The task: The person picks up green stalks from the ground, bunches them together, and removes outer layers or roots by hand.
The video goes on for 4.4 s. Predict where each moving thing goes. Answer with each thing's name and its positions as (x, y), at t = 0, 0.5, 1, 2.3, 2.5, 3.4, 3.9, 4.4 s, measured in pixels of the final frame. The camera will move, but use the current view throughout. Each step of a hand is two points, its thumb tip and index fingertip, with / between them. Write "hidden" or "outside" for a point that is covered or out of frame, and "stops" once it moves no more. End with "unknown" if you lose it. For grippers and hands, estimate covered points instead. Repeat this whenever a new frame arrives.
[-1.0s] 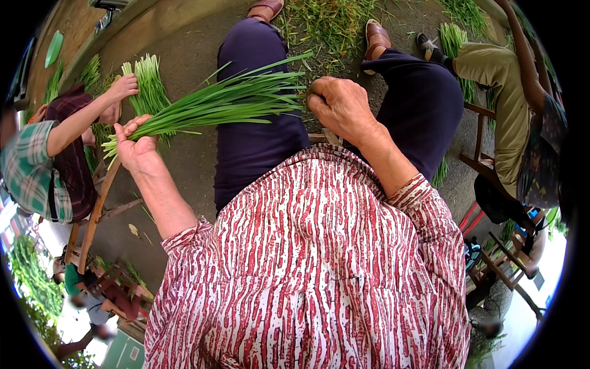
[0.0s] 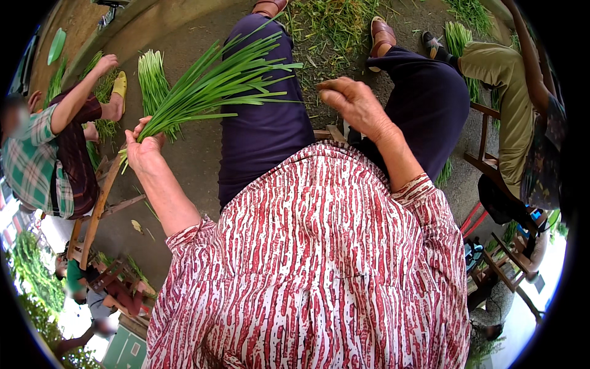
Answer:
bunch of long green chives: (205, 91) (204, 93) (199, 91) (203, 99) (206, 93) (211, 97) (211, 105) (217, 99)
left hand: (126, 131)/(134, 138) (126, 133)/(133, 139) (127, 136)/(133, 140) (133, 129)/(142, 134) (131, 132)/(139, 141) (126, 127)/(138, 131) stops
right hand: (325, 93)/(323, 87) (325, 92)/(322, 95) (343, 83)/(349, 89) (295, 98)/(295, 93) (323, 81)/(322, 90) (310, 84)/(314, 44) (276, 166)/(260, 158) (325, 159)/(321, 150)

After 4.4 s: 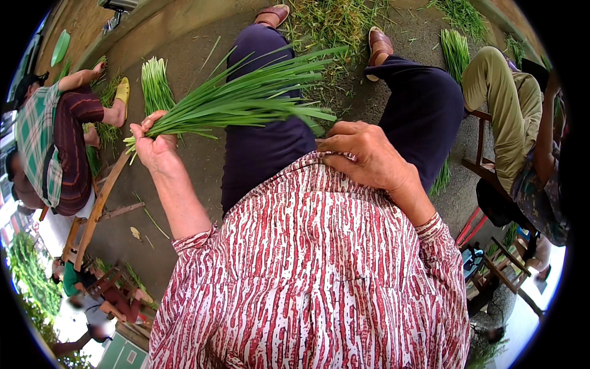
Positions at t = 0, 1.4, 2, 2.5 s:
bunch of long green chives: (221, 103) (216, 134) (212, 133) (211, 134)
left hand: (128, 125)/(142, 129) (112, 130)/(126, 127) (111, 127)/(125, 124) (108, 124)/(124, 123)
right hand: (331, 158)/(327, 149) (352, 88)/(345, 88) (312, 104)/(310, 104) (323, 97)/(326, 98)

